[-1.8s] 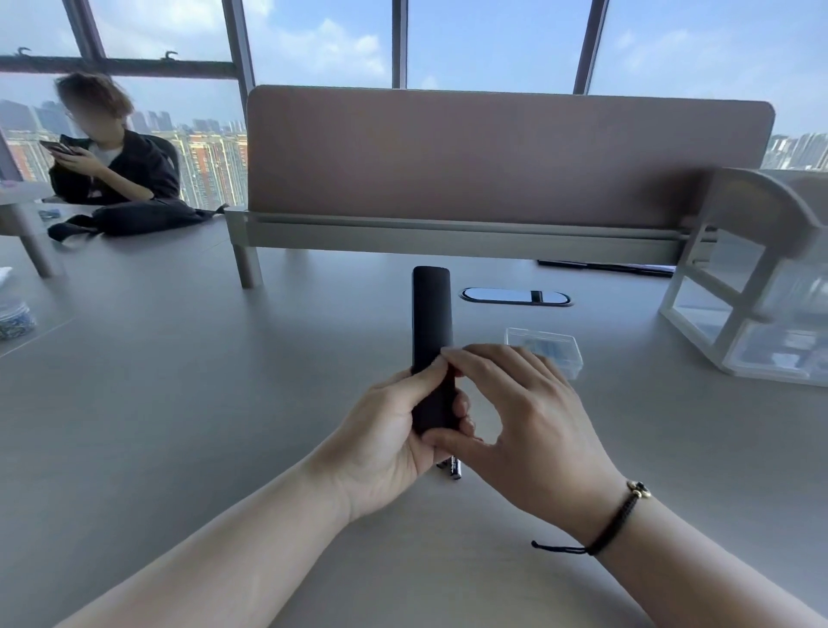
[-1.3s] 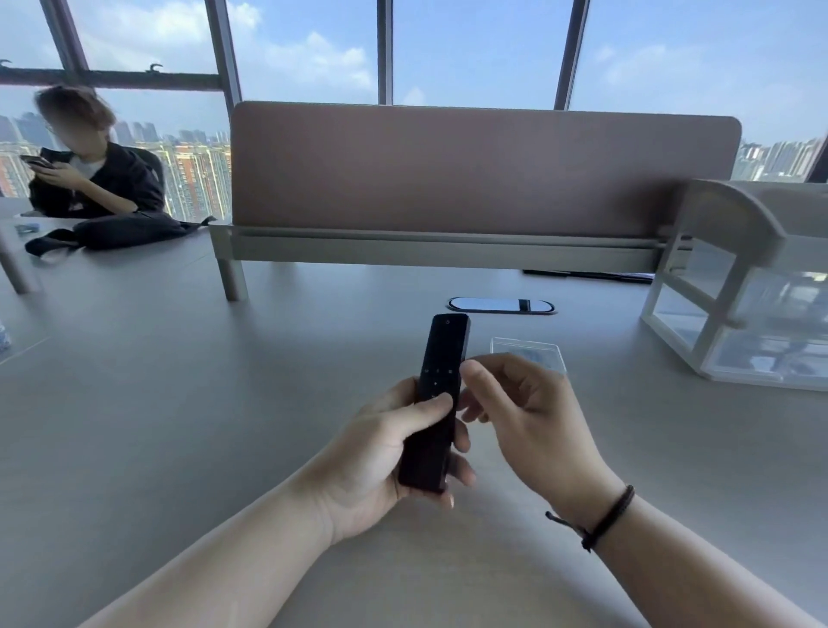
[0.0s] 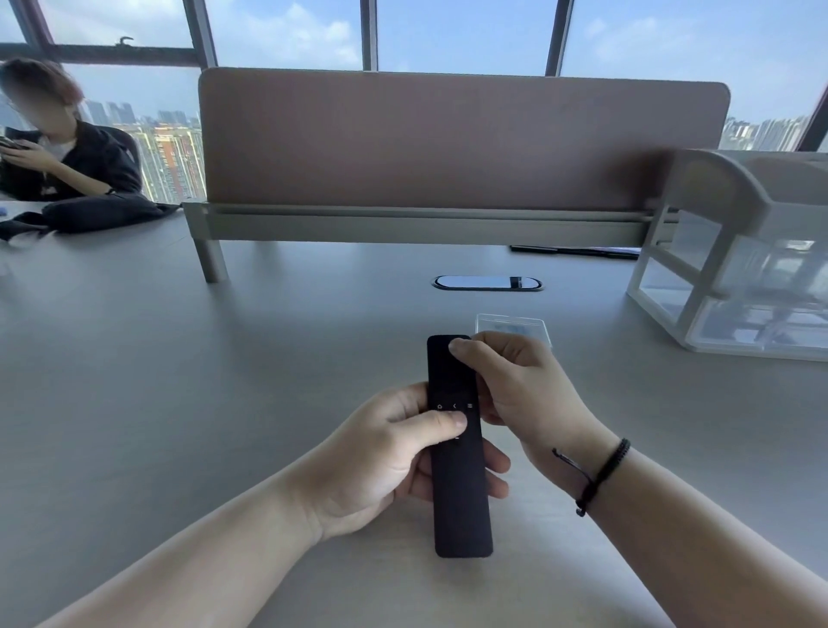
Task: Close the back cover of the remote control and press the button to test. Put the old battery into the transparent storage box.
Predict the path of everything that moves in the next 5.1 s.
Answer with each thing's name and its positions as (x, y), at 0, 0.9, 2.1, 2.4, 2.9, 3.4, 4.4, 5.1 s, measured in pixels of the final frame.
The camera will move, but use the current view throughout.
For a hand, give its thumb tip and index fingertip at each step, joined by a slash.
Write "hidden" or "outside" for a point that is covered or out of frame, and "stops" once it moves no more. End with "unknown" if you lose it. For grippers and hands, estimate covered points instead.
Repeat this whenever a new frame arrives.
black remote control: (458, 447) (444, 440) (450, 433) (431, 418) (435, 424) (437, 421) (328, 389) (310, 404)
left hand: (464, 410)/(500, 417) (455, 387)/(490, 407) (454, 392)/(490, 402) (441, 375)/(474, 389) (448, 399)/(471, 393) (447, 415)/(479, 388) (347, 366)/(339, 342) (483, 454)/(440, 417)
right hand: (452, 341)/(470, 382) (450, 335)/(473, 383) (450, 328)/(476, 384) (442, 376)/(443, 395) (445, 390)/(426, 398) (447, 386)/(427, 393) (478, 338)/(468, 327) (486, 370)/(504, 319)

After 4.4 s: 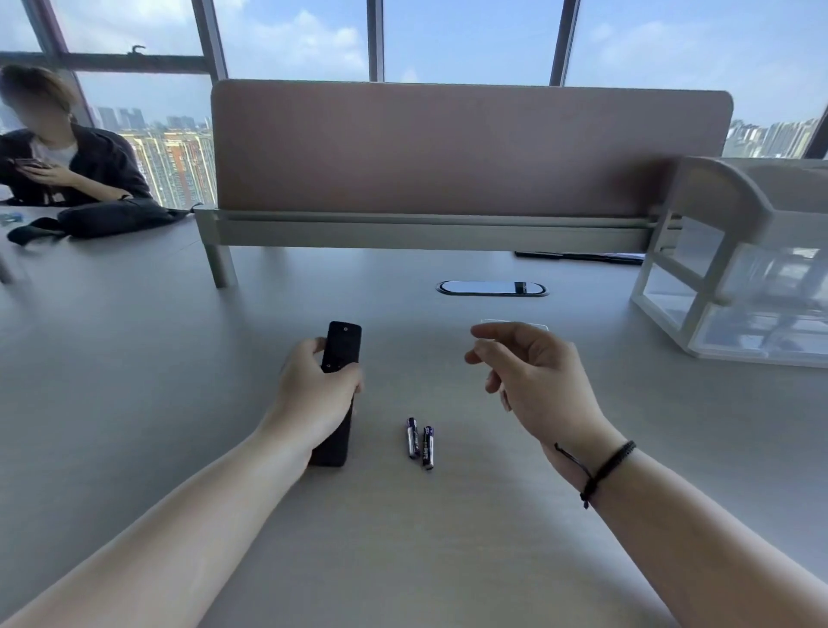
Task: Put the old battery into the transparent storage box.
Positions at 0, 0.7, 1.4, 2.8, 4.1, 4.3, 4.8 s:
black remote control: (335, 392) (318, 406) stops
small transparent plastic box: (513, 339) (513, 339) (477, 371) (455, 432) (455, 464) (451, 465) (466, 424)
pair of old batteries: (420, 443) hidden hidden hidden (416, 423) (431, 458) (457, 440)
left hand: (353, 370)/(345, 346) (485, 458)/(444, 420) (414, 400)/(392, 417) (467, 478)/(432, 422) (477, 434)/(417, 431) (489, 486)/(432, 473) (487, 467)/(428, 418)
right hand: (482, 344)/(471, 333) (489, 375)/(507, 325) (459, 401)/(467, 360) (461, 454)/(433, 405) (443, 390)/(447, 399) (426, 388)/(446, 401) (460, 364)/(458, 362)

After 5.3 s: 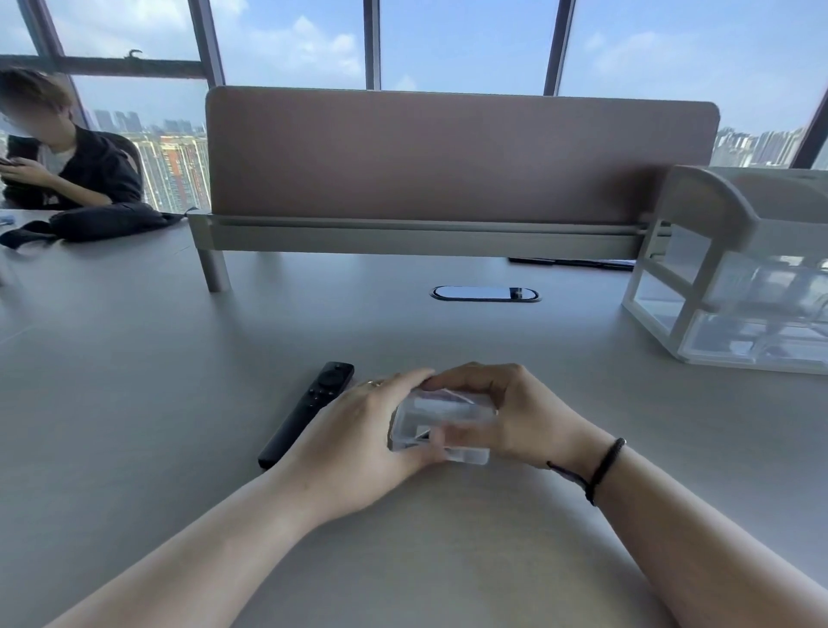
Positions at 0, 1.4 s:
black remote control: (305, 412) (326, 380)
small transparent plastic box: (442, 425) (447, 372)
left hand: (455, 445)/(445, 368) (398, 414)/(367, 371)
right hand: (431, 432)/(422, 395) (456, 387)/(440, 358)

